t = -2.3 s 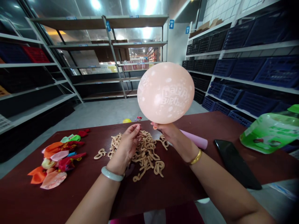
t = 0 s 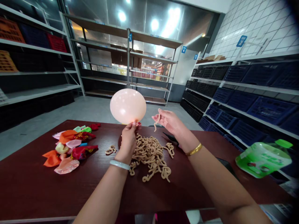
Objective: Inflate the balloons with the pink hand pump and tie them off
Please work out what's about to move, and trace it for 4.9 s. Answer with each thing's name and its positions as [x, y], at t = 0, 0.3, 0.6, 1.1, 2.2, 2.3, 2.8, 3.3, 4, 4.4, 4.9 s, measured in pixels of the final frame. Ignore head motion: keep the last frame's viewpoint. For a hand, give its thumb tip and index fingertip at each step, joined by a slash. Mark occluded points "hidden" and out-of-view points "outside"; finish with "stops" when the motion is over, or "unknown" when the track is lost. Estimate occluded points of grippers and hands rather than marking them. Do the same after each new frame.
peach Happy Birthday balloon: [128, 106] [130, 105] [138, 105] [149, 107] [140, 98] [126, 99] [153, 114] [155, 109] [153, 108] [151, 115] [154, 112]
short tan cord: [157, 122] [149, 133] [141, 128] [138, 127] [146, 130] [147, 132] [147, 129] [152, 134] stops
left hand: [138, 121]/[138, 124] [140, 122]/[141, 125] [142, 124]/[143, 126] [142, 126]/[142, 128] [144, 128]/[141, 127] [143, 125]/[141, 126] [147, 128]/[149, 131] [152, 133]/[154, 133] [154, 132]/[156, 132] [155, 133]/[157, 134] [153, 132]/[154, 132]
right hand: [160, 109]/[160, 116] [147, 121]/[148, 131] [141, 130]/[142, 133] [138, 122]/[134, 121] unknown

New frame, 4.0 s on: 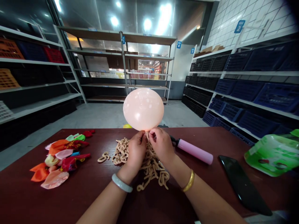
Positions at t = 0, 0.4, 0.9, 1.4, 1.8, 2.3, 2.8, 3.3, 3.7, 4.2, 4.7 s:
peach Happy Birthday balloon: [143, 109] [143, 116] [145, 113] [143, 110] [140, 109] [138, 111] [138, 107] [140, 104] [141, 114] [140, 107] [142, 108]

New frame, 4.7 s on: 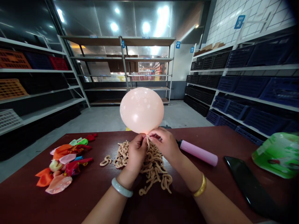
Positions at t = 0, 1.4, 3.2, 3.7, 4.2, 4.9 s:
peach Happy Birthday balloon: [142, 110] [139, 114] [151, 121] stops
short tan cord: [148, 140] [156, 136] hidden hidden hidden hidden
red Hello Kitty balloon: [74, 168] [74, 168] [74, 168] [60, 172] [113, 137] [142, 137]
left hand: [148, 138]/[150, 139] [154, 139]/[154, 145] [133, 134]/[135, 130] [116, 132]/[118, 128] [119, 134]/[127, 135] [139, 134]/[140, 132]
right hand: [152, 137]/[149, 136] [162, 129]/[160, 131] unknown

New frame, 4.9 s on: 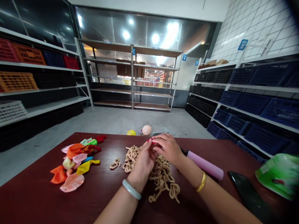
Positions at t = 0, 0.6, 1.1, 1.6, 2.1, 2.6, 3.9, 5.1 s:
red Hello Kitty balloon: [153, 143] [131, 134] [132, 135] [134, 138] [138, 136] [136, 138] [100, 127] [128, 135]
pink hand pump: [200, 162] [199, 156] [166, 151] [169, 151] [171, 150] [170, 151] [166, 153] [164, 155]
left hand: [152, 140]/[152, 139] [132, 134]/[134, 131] [131, 134]/[134, 133] [138, 134]/[140, 134] [143, 135]/[146, 135] [146, 136]/[146, 135] [114, 131]/[118, 132] [143, 133]/[143, 136]
right hand: [156, 147]/[153, 142] [197, 159]/[196, 148] [162, 154]/[163, 142] [165, 156]/[166, 143] [166, 156]/[166, 143] [165, 157]/[165, 145] [165, 161]/[163, 145] [163, 164]/[161, 151]

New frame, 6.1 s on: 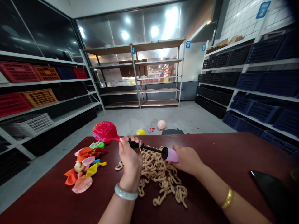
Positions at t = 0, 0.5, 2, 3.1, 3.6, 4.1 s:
red Hello Kitty balloon: [105, 132] [120, 131] [102, 132] [110, 135] [138, 130] [106, 133]
pink hand pump: [173, 156] [168, 156] [174, 158] [176, 159] [179, 158] [178, 159]
left hand: [123, 136]/[128, 140] [140, 138]/[144, 143] [125, 135]/[124, 138] [134, 136]/[134, 139] [161, 141]/[161, 144] [129, 131]/[129, 136]
right hand: [172, 161]/[175, 153] [164, 161]/[169, 154] [168, 163]/[173, 156] [170, 165]/[174, 157] [171, 166]/[172, 157] [175, 168]/[174, 160]

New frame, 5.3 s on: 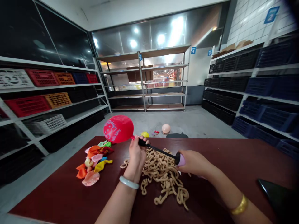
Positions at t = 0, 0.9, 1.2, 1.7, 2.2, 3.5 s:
red Hello Kitty balloon: [119, 129] [116, 129] [118, 135] [138, 131] [114, 133] [121, 136]
left hand: [139, 134]/[138, 138] [139, 134]/[138, 137] [141, 136]/[142, 140] [158, 143]/[159, 148] [136, 133]/[137, 138] [146, 137]/[149, 141]
right hand: [178, 169]/[179, 160] [175, 161]/[180, 155] [179, 161]/[183, 154] [171, 165]/[176, 160] [177, 163]/[181, 154] [175, 163]/[180, 151]

